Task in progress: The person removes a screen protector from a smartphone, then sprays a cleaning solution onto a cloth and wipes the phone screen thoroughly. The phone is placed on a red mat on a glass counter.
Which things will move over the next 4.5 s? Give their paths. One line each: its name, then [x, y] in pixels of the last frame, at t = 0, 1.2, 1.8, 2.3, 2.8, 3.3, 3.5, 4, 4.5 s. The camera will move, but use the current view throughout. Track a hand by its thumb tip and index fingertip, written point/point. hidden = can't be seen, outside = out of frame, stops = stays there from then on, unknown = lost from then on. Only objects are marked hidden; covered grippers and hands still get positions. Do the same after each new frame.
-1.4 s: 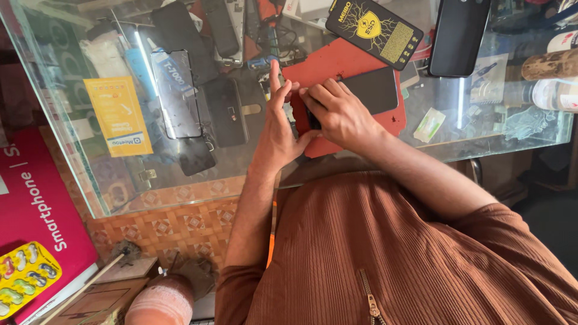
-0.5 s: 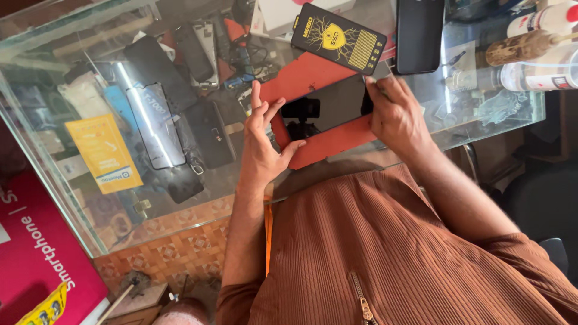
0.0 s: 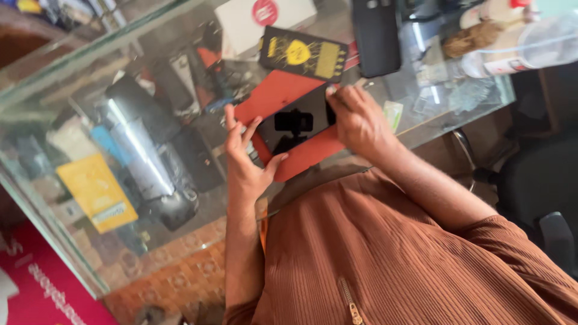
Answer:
small pale green cleaning cloth: [331, 90] [334, 99] [338, 122] [324, 117] [275, 140] [260, 124] [285, 116] [317, 92] [299, 106]
left hand: [288, 152]/[240, 124] [291, 155]/[248, 120] [294, 154]/[252, 119] [280, 154]/[241, 124] [273, 158]/[250, 122] [283, 152]/[245, 120] stops
right hand: [343, 111]/[329, 92] [336, 120]/[328, 97] [344, 145]/[334, 125] [331, 132]/[318, 122] [294, 151]/[274, 138] [282, 140]/[264, 125] [292, 140]/[278, 118] [324, 101]/[313, 92] [311, 119]/[299, 108]

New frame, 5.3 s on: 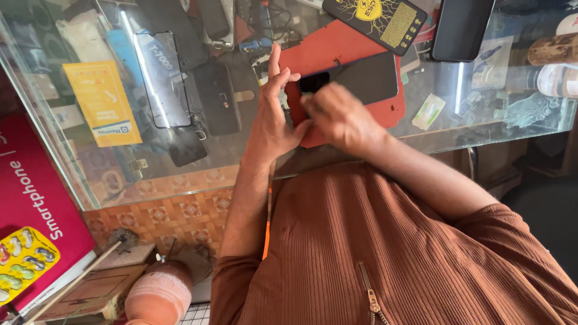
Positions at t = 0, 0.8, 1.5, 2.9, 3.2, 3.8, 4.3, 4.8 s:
small pale green cleaning cloth: [306, 97] [313, 83] [320, 70] [387, 53] [300, 95] [330, 101] [328, 95] [339, 84]
right hand: [321, 113]/[309, 96] [319, 126]/[304, 103] [326, 97]/[314, 77] [378, 70]/[376, 62] [315, 116]/[305, 93] [350, 114]/[335, 100] [344, 116]/[331, 99] [351, 103]/[341, 88]

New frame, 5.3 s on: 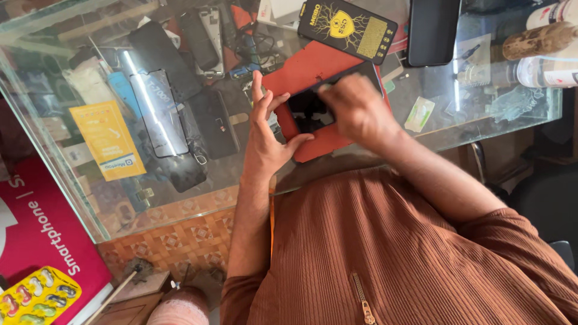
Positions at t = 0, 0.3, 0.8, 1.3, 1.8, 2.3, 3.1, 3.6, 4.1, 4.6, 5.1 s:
small pale green cleaning cloth: [323, 88] [286, 117] [293, 129] [308, 129] hidden hidden [377, 63] [360, 68] [368, 79] [364, 92] [349, 120]
right hand: [329, 110]/[317, 94] [306, 137]/[289, 117] [315, 142]/[296, 126] [323, 144]/[308, 132] [307, 131]/[293, 118] [301, 121]/[289, 102] [384, 82]/[373, 64] [367, 88]/[354, 69] [371, 99]/[358, 84] [373, 111]/[358, 98] [368, 135]/[348, 124]

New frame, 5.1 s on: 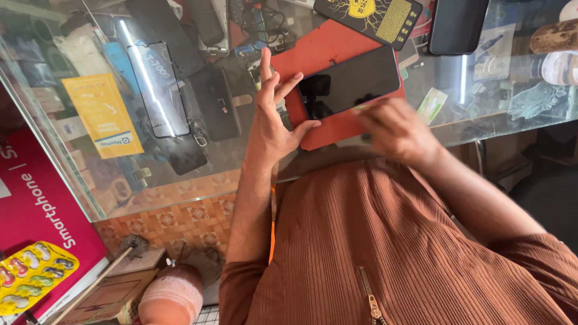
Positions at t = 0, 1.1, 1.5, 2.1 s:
small pale green cleaning cloth: [359, 109] [306, 98] [306, 108] [323, 76]
right hand: [378, 126]/[359, 113] [322, 122]/[307, 101] [318, 117]/[306, 102] [328, 94]/[320, 79]

